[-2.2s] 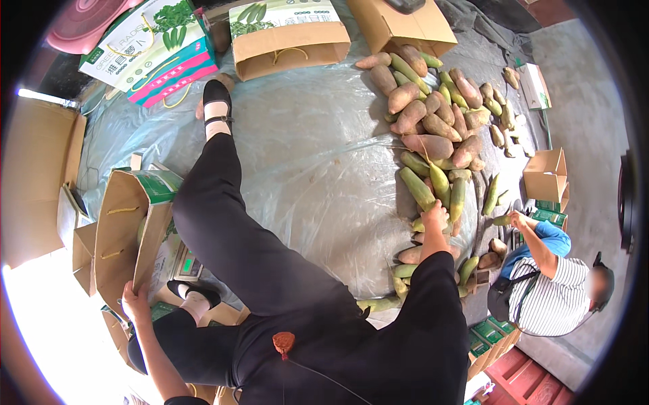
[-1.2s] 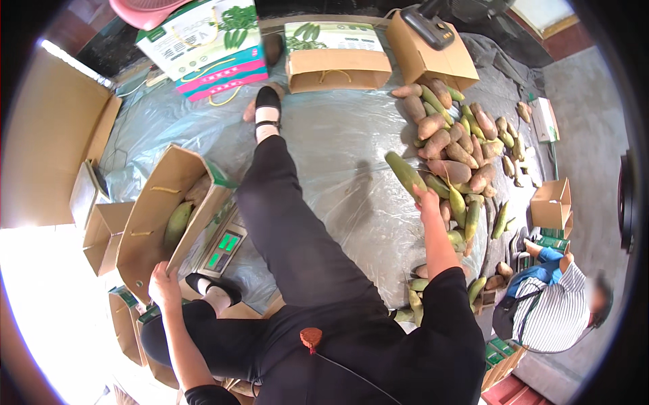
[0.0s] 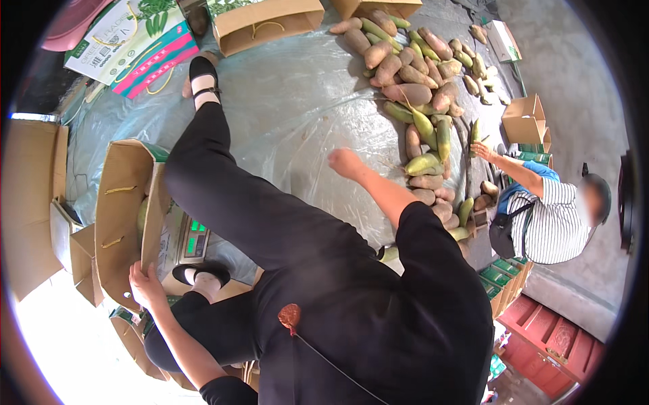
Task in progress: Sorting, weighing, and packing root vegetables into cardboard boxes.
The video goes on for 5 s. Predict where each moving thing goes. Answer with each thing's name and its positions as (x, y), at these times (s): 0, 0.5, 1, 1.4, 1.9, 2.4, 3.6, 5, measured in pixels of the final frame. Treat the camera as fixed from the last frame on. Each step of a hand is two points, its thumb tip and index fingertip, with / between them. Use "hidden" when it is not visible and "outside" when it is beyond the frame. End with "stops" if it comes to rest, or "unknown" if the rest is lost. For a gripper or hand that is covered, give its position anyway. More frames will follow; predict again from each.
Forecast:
light green radish: (423, 164) (423, 164) (417, 161) (417, 158) (361, 140) (201, 74) (140, 228) (140, 228)
open cardboard box with yellow handles: (132, 218) (121, 230) (127, 230) (129, 229) (132, 225) (132, 226) (132, 223) (130, 232)
left hand: (151, 267)/(144, 263) (143, 280)/(136, 277) (146, 281)/(139, 276) (149, 278)/(142, 276) (154, 271)/(149, 269) (154, 269)/(149, 266) (152, 269)/(144, 264) (146, 276)/(140, 275)
right hand: (330, 162)/(330, 159) (365, 191)/(365, 190) (408, 156)/(406, 164) (409, 157)/(404, 163) (362, 153)/(358, 159) (250, 102)/(248, 99) (333, 198)/(333, 195) (363, 167)/(366, 160)

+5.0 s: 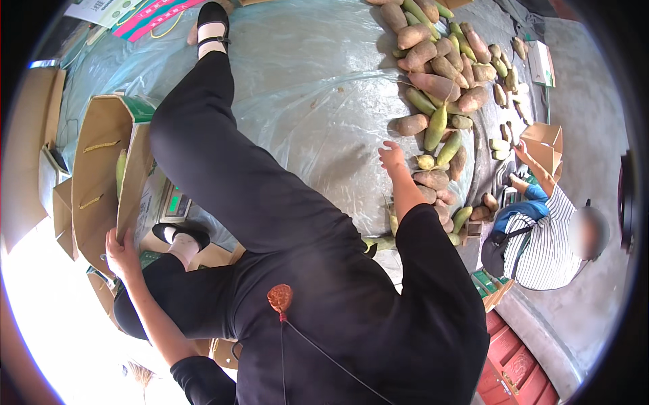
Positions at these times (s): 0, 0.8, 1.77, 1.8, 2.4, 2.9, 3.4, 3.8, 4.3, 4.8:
reddish-brown root vegetable: (410, 125) (410, 123) (325, 135) (326, 135) (338, 139) (189, 16) (139, 144) stops
right hand: (377, 151)/(381, 144) (406, 119)/(415, 118) (327, 155)/(343, 132) (326, 155)/(342, 131) (335, 156)/(349, 134) (163, 46)/outside (102, 142)/(65, 119) (299, 92)/(297, 76) (338, 163)/(339, 155) (341, 155)/(345, 147)

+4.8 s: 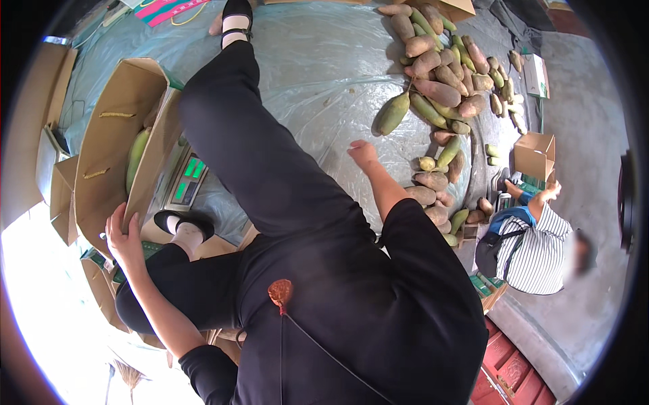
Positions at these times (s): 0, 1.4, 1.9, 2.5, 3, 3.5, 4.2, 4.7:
plump green radish with long root: (391, 113) (346, 75) (154, 63) (127, 132) stops
open cardboard box with yellow handles: (127, 152) (130, 152) (127, 161) (127, 163) (123, 161) (118, 171) (118, 172) (129, 157)
left hand: (132, 217)/(123, 206) (142, 212)/(131, 204) (142, 210)/(131, 202) (139, 210)/(129, 204) (137, 213)/(127, 206) (128, 218)/(119, 213) (121, 232)/(114, 227) (94, 286)/(88, 282)
right hand: (346, 153)/(351, 145) (345, 99)/(351, 92) (160, 73)/(127, 43) (162, 67)/(161, 49) (173, 69)/(167, 57) (172, 72)/(167, 59) (166, 72)/(164, 57) (174, 68)/(171, 56)

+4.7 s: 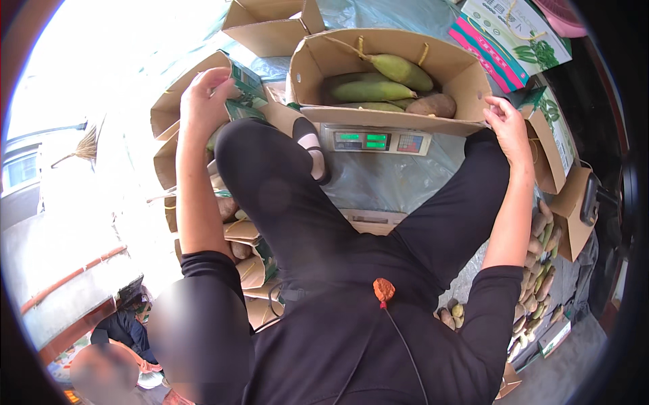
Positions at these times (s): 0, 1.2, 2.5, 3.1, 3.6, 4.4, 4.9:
open cardboard box with green sides: (188, 93) (188, 93) (204, 93) (207, 105) (204, 112) (208, 109) (219, 105)
left hand: (231, 82)/(229, 71) (227, 166)/(225, 151) (200, 118)/(198, 97) (207, 139)/(205, 132) (200, 143)/(206, 140) (203, 135)/(201, 136) (283, 81)/(273, 84)

